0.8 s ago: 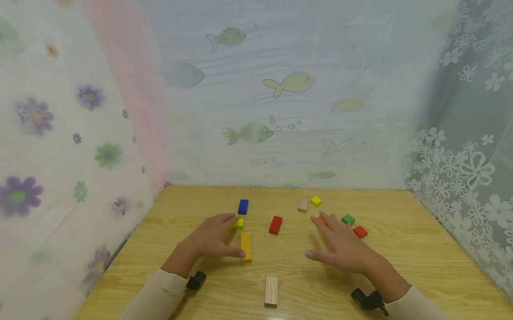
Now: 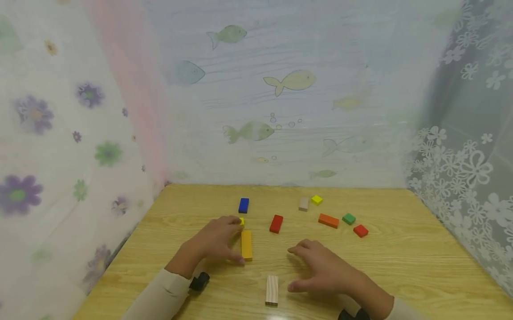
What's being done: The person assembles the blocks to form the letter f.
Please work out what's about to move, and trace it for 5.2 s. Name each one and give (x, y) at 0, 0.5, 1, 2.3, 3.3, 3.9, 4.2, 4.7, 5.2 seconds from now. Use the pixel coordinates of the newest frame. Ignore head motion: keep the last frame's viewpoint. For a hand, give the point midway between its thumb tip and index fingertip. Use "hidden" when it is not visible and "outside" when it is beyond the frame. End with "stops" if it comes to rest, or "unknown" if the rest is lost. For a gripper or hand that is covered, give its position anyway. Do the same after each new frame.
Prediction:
long golden-yellow block: (247, 245) (247, 245) (250, 247) (266, 253) (276, 254) stops
left hand: (242, 244) (243, 246) (246, 248) (262, 254) (272, 255) stops
right hand: (285, 267) (278, 283) (274, 290) (275, 289) (280, 288) stops

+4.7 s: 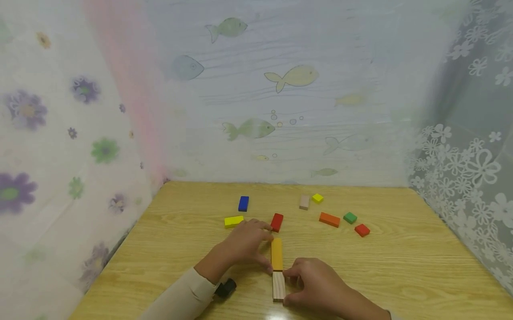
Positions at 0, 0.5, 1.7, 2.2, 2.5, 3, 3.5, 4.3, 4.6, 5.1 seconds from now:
right hand: (280, 289) (280, 289) (280, 290) (280, 289) (279, 290) (279, 289) (278, 289) (279, 289) (279, 283) (275, 267)

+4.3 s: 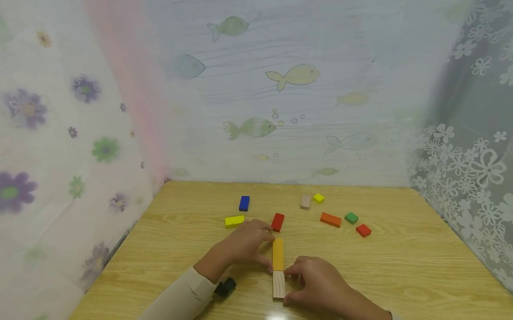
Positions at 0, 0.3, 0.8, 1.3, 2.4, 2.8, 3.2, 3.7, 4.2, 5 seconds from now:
left hand: (272, 255) (273, 255) (273, 255) (274, 255) (269, 233) (272, 221) (274, 217) (274, 221) stops
right hand: (280, 289) (279, 284) (276, 267) stops

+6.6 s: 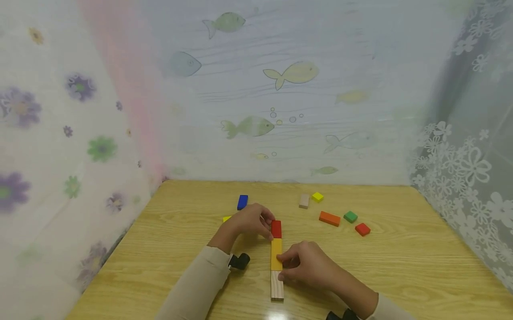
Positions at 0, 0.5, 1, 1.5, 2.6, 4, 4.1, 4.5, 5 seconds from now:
right hand: (274, 268) (274, 268) (274, 268) (274, 268) (274, 268) (274, 260) (274, 255) (286, 230) (301, 214)

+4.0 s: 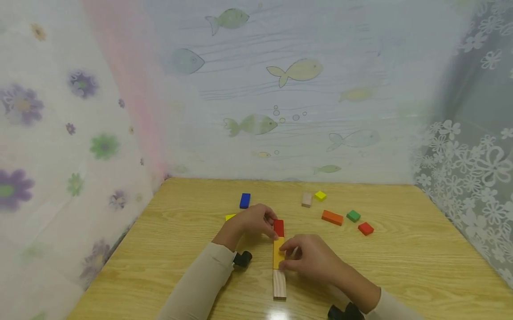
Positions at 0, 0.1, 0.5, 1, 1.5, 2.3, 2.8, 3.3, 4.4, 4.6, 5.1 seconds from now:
orange rectangular block: (333, 218) (333, 218) (333, 218) (333, 218) (333, 218) (335, 219) (335, 219) (335, 220) (330, 215) (325, 213) (321, 211)
right hand: (277, 259) (277, 254) (289, 228) (304, 213) (323, 212) (328, 217) (329, 219) (331, 220) (325, 213) (321, 212) (316, 210)

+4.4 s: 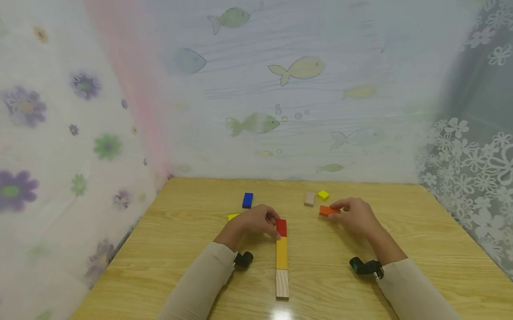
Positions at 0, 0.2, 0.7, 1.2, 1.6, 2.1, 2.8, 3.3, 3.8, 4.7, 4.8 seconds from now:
orange rectangular block: (329, 212) (325, 210) (320, 209) (310, 216) (308, 220) (306, 228) (304, 232) stops
right hand: (326, 211) (322, 210) (316, 208) (306, 216) (304, 218) (301, 227) (298, 230) stops

